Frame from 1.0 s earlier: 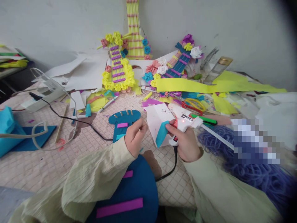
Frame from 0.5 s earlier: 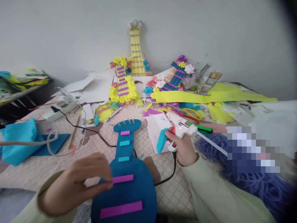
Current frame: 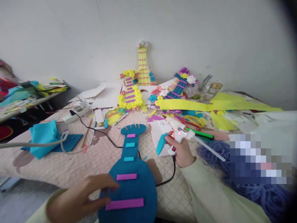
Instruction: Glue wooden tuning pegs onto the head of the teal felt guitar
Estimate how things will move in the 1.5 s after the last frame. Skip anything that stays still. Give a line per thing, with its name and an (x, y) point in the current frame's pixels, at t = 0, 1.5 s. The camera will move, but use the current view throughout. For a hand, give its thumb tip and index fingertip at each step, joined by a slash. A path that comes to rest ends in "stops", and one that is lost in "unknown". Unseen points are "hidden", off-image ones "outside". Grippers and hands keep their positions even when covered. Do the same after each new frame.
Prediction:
teal felt guitar: (128, 168) (129, 179)
white hot glue gun: (178, 135) (164, 149)
left hand: (120, 193)/(127, 186) (134, 143)/(132, 140)
right hand: (166, 137)/(169, 135) (164, 140)/(155, 144)

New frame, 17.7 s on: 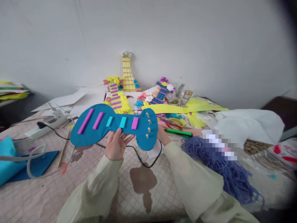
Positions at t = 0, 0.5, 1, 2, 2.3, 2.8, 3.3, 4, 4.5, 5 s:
teal felt guitar: (106, 123) (114, 135) (159, 192) (153, 197) (153, 198) (154, 199) (155, 199) (154, 201) (153, 199) (151, 201)
left hand: (123, 127)/(122, 130) (136, 142)/(138, 144) unknown

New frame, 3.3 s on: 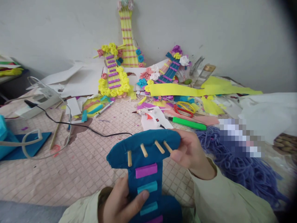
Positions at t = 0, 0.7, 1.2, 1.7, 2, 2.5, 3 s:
teal felt guitar: (149, 214) (148, 215) (147, 213) (145, 206) (133, 178) (142, 154) (116, 145)
left hand: (146, 192)/(150, 175) (146, 191)/(149, 175) (145, 188)/(148, 169) (138, 166)/(138, 150) (128, 141)/(127, 130) (123, 168)/(130, 150) (97, 171)/(101, 149)
right hand: (171, 153)/(164, 146) (167, 154)/(160, 145) (166, 151)/(160, 143) (171, 132)/(153, 135) (147, 156)/(147, 161) (157, 154)/(150, 146) (160, 121)/(164, 128)

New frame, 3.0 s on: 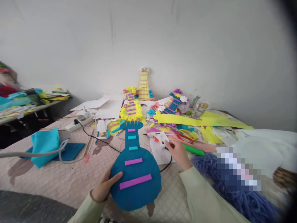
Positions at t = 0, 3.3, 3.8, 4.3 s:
teal felt guitar: (134, 155) hidden hidden (169, 150)
white hot glue gun: (161, 138) (143, 130) (140, 132) (132, 135)
left hand: (123, 170)/(122, 158) (144, 135)/(141, 135) (142, 137)/(140, 136) (135, 140)/(132, 142)

